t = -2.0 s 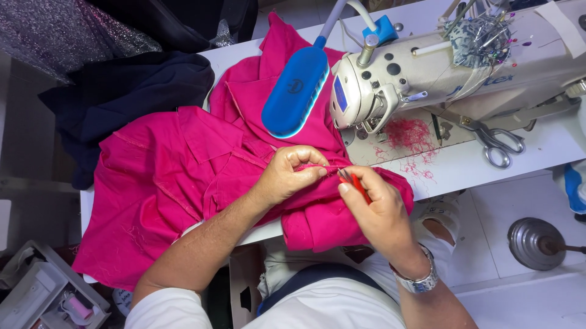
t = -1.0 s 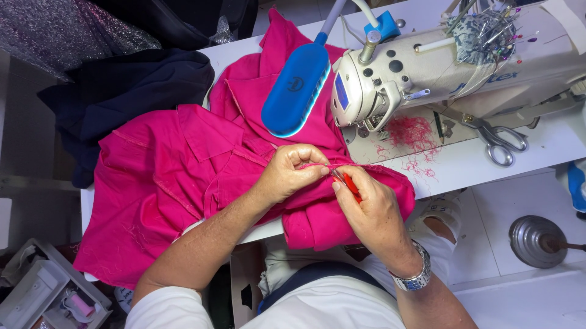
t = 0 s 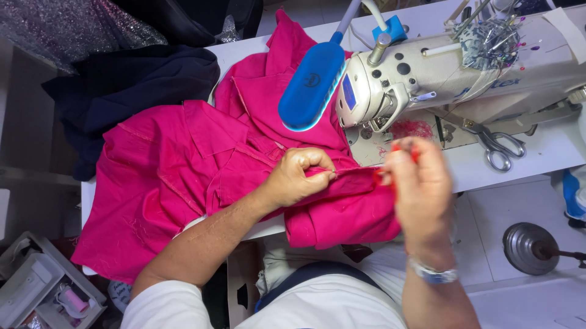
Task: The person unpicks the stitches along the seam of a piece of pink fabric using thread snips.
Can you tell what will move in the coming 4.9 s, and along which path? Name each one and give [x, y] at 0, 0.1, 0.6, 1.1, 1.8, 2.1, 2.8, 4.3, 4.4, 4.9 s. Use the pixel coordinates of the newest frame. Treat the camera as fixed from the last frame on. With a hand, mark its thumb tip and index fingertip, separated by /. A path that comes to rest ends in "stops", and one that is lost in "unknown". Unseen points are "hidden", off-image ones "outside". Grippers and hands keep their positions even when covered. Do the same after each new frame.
red thread snips: [396, 164] [395, 168] [352, 183] stops
right hand: [397, 154]/[394, 146] [393, 165]/[387, 154] [341, 185]/[344, 170] stops

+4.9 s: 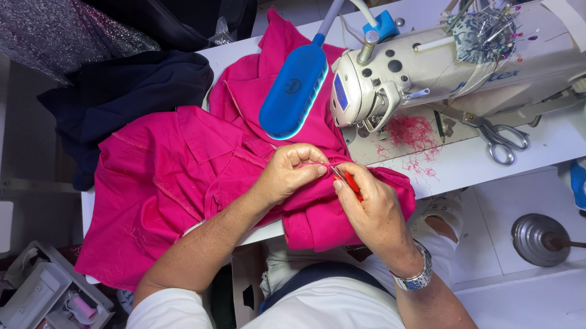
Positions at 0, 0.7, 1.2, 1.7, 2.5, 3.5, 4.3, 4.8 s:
red thread snips: [350, 182] [363, 166] [349, 182] [349, 183] [348, 183] [361, 174] [351, 183] [352, 184]
right hand: [337, 184]/[340, 166] [354, 169]/[355, 154] [337, 185]/[341, 167] [338, 186]/[342, 168] [337, 186]/[341, 168] [347, 175]/[351, 162] [339, 185]/[342, 169] [339, 186]/[343, 171]

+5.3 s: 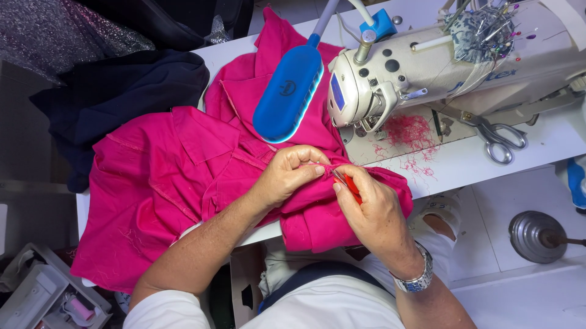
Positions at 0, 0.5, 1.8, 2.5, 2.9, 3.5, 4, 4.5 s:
red thread snips: [349, 185] [361, 177] [351, 182] [358, 184] [348, 185] [349, 184] [357, 175] [352, 186]
right hand: [337, 186]/[341, 170] [347, 177]/[353, 165] [338, 183]/[343, 168] [346, 186]/[347, 171] [336, 187]/[341, 170] [337, 186]/[342, 170] [350, 178]/[348, 165] [340, 188]/[344, 172]

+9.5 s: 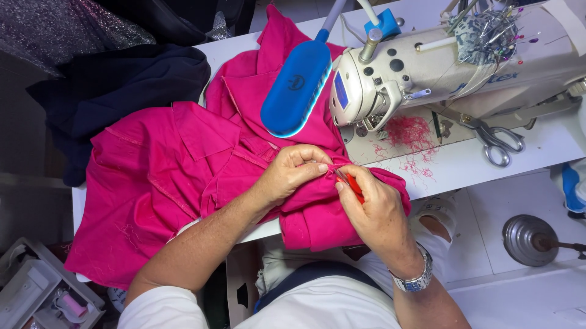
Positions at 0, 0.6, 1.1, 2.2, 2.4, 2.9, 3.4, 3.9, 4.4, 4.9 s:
red thread snips: [352, 184] [350, 181] [367, 183] [348, 184] [353, 183] [354, 184] [354, 182] [366, 182] [354, 185] [355, 185]
right hand: [339, 185]/[343, 171] [338, 181]/[343, 169] [361, 183]/[361, 169] [337, 186]/[342, 171] [342, 183]/[347, 171] [342, 185]/[346, 171] [341, 184]/[345, 171] [359, 186]/[357, 173] [343, 186]/[346, 172] [342, 185]/[347, 171]

